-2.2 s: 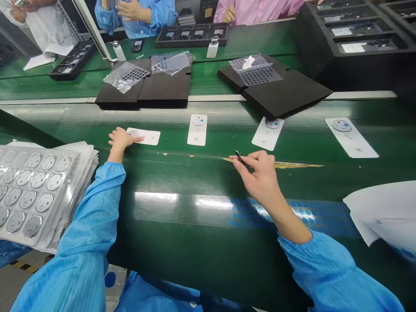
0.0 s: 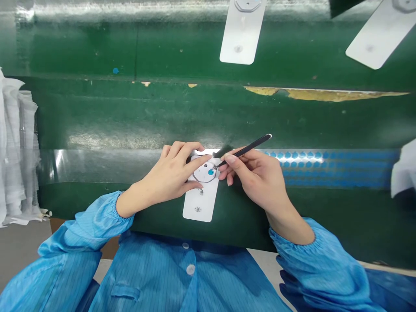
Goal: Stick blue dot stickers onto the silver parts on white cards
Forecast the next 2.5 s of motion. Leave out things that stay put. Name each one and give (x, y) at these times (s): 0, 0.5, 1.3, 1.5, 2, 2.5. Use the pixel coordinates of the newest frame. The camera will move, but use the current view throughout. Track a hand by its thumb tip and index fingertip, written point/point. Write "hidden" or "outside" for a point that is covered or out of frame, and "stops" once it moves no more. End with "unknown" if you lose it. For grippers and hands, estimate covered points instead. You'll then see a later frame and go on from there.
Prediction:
white card with silver disc: (203, 187) (202, 190) (213, 197) (217, 197) (218, 201) (206, 201)
black tweezers: (244, 151) (244, 173) (235, 160) (237, 160) (238, 160) (234, 166)
blue dot sticker: (211, 172) (210, 173) (215, 165) (217, 165) (215, 162) (212, 163)
left hand: (198, 183)/(209, 158) (195, 176)/(204, 157) (215, 181)/(205, 155) (217, 182)/(206, 157) (217, 180)/(202, 151) (218, 169)/(207, 162)
right hand: (224, 154)/(223, 162) (223, 171)/(220, 174) (213, 169)/(213, 167) (214, 169)/(215, 170) (217, 173)/(215, 167) (211, 176)/(210, 166)

